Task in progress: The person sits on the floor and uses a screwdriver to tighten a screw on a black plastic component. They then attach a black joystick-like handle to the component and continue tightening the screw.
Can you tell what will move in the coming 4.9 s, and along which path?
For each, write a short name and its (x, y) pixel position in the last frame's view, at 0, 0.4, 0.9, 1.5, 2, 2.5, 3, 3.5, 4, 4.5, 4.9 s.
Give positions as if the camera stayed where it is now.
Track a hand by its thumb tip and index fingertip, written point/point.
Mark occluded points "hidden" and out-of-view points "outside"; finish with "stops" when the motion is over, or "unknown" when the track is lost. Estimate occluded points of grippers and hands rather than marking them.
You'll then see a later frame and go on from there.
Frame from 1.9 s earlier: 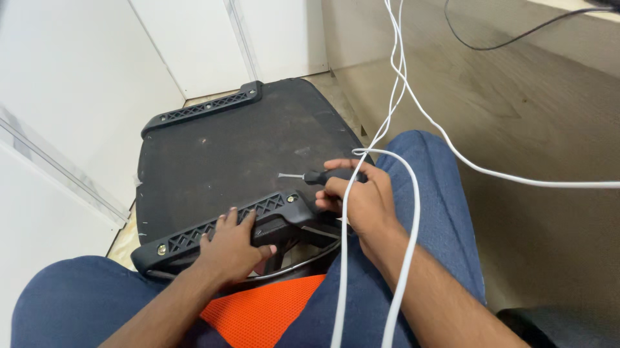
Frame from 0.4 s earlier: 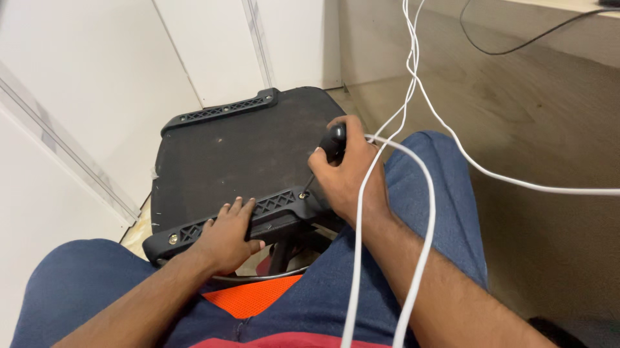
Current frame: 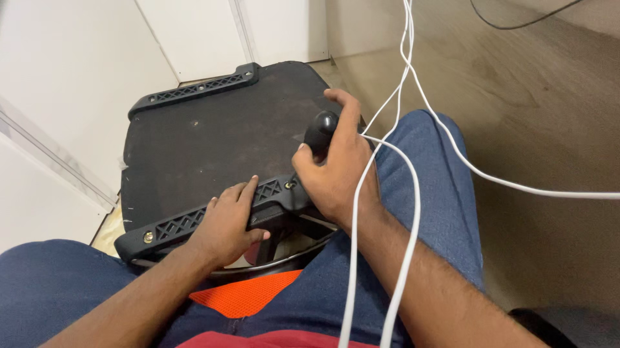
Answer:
black-handled screwdriver: (313, 148) (314, 147) (336, 145) (332, 149) (316, 151) (294, 148) (294, 147) (279, 147) (274, 138) (269, 136) (282, 139)
black office chair seat with armrests: (237, 151) (245, 155) (262, 152) (263, 158) (248, 159) stops
small metal screw: (290, 185) (290, 185) (290, 185) (290, 185) (301, 207) hidden hidden hidden (299, 212) stops
left hand: (266, 237)/(252, 176) (267, 235)/(251, 185) (264, 227)/(260, 197) (290, 238)/(290, 188) (289, 250)/(295, 200) (286, 244)/(294, 205) (289, 247)/(294, 208) (275, 241)/(269, 187) (269, 235)/(264, 202) stops
right hand: (310, 149)/(334, 96) (305, 151)/(320, 139) (329, 140)/(342, 128) (325, 149)/(343, 126) (312, 160)/(330, 120) (288, 156)/(308, 124) (289, 164)/(310, 135) (271, 153)/(270, 80) (257, 128)/(264, 95) (248, 134)/(273, 108) (268, 130)/(267, 96)

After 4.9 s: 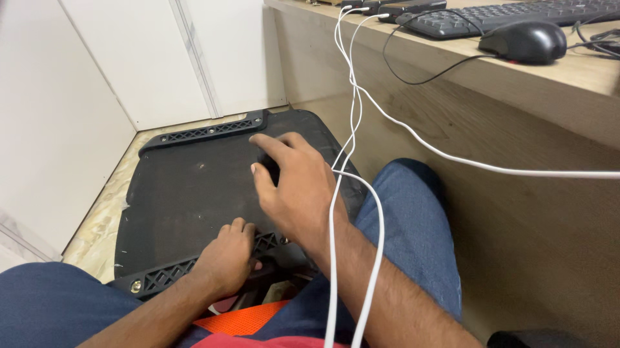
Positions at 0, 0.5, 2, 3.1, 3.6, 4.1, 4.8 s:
black-handled screwdriver: (270, 176) (262, 177) (272, 188) (294, 187) (289, 192) (274, 187) (260, 187)
small metal screw: (285, 240) (284, 241) (271, 245) (275, 244) (275, 243) hidden hidden
left hand: (259, 267)/(253, 232) (258, 267)/(252, 233) (242, 269)/(243, 233) (249, 268)/(235, 238) (266, 257)/(272, 241) (263, 244)/(267, 239) (272, 248)/(268, 238)
right hand: (258, 169)/(257, 141) (248, 173)/(251, 143) (262, 187)/(265, 143) (275, 175)/(301, 147) (267, 185)/(294, 152) (262, 184)/(275, 143) (249, 185)/(245, 144)

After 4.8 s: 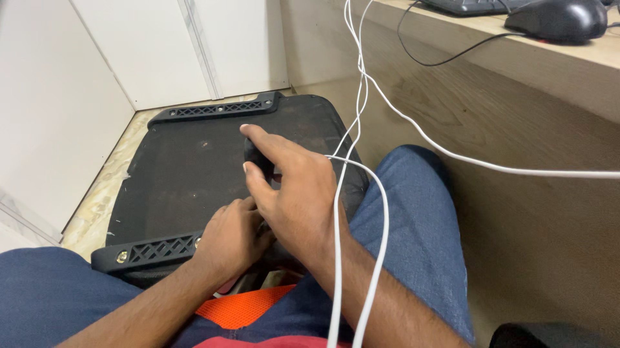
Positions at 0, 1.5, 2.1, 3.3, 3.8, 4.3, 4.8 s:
black-handled screwdriver: (260, 170) (256, 173) (254, 170) (255, 167) (252, 165) (259, 162) (249, 163)
left hand: (271, 234)/(268, 223) (267, 236)/(260, 231) (286, 249)/(270, 223) (277, 250)/(265, 227) stops
right hand: (248, 167)/(244, 123) (233, 177)/(248, 134) (240, 164)/(238, 125) (235, 166)/(248, 128) (246, 162)/(232, 125) (242, 163)/(258, 125) (245, 163)/(235, 127)

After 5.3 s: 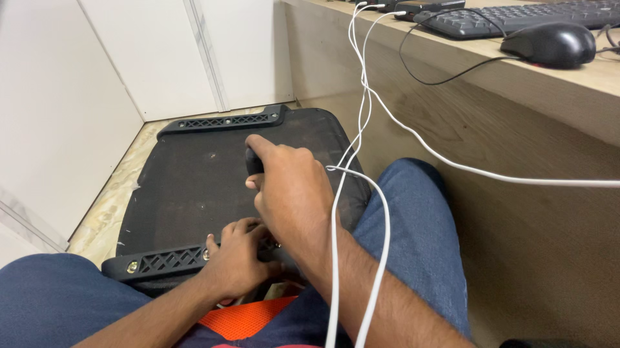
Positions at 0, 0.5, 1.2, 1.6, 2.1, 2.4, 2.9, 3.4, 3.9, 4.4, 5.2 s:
left hand: (282, 271)/(269, 233) (277, 276)/(266, 232) (280, 270)/(266, 230) (279, 272)/(265, 230) (278, 271)/(266, 232) (269, 260)/(267, 247) (277, 256)/(270, 248) (284, 260)/(268, 236) (287, 270)/(271, 236) (294, 265)/(286, 253) (279, 257)/(267, 238)
right hand: (249, 178)/(254, 139) (244, 180)/(260, 149) (254, 181)/(254, 140) (251, 181)/(253, 143) (254, 181)/(265, 158) (252, 178)/(267, 154) (251, 180)/(253, 144) (254, 184)/(249, 150) (242, 187)/(262, 160) (241, 184)/(243, 147) (235, 187)/(239, 152)

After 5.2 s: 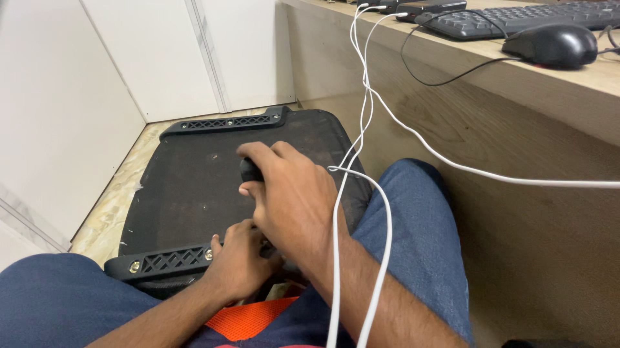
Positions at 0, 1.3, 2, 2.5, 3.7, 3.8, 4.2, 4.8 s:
black-handled screwdriver: (254, 182) (261, 179) (249, 189) (253, 192) (256, 189) (257, 189) (271, 191) (275, 194)
left hand: (285, 258)/(273, 239) (285, 264)/(273, 252) (282, 267)/(269, 235) (277, 256)/(269, 225) (270, 258)/(267, 224) (273, 250)/(264, 223) (251, 245)/(249, 226) (255, 264)/(257, 231)
right hand: (243, 187)/(246, 152) (255, 176)/(254, 146) (256, 196)/(230, 161) (249, 195)/(229, 159) (254, 193)/(238, 151) (253, 194)/(244, 151) (258, 187)/(256, 146) (266, 181)/(257, 154)

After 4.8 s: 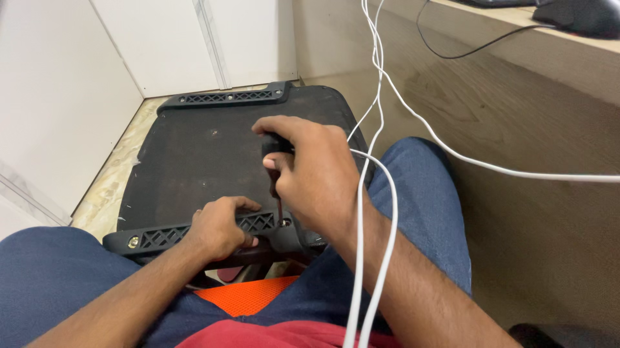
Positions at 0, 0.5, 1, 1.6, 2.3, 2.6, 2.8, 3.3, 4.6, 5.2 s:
black-handled screwdriver: (276, 171) (272, 170) (265, 167) (281, 160) (276, 158) (273, 159) (272, 162) stops
left hand: (253, 244)/(255, 211) (255, 240)/(256, 211) (272, 234)/(269, 224) (270, 228)/(273, 208) (267, 229)/(270, 209) (271, 231)/(263, 224) (272, 234)/(264, 231) (279, 233)/(264, 232) (279, 228)/(268, 221) (277, 228)/(268, 221)
right hand: (267, 157)/(257, 127) (259, 156)/(257, 126) (267, 163)/(246, 131) (274, 158)/(266, 125) (259, 161)/(285, 136) (256, 161)/(278, 124) (260, 167)/(270, 132) (254, 158)/(264, 129) (252, 162)/(265, 133) (270, 162)/(254, 130)

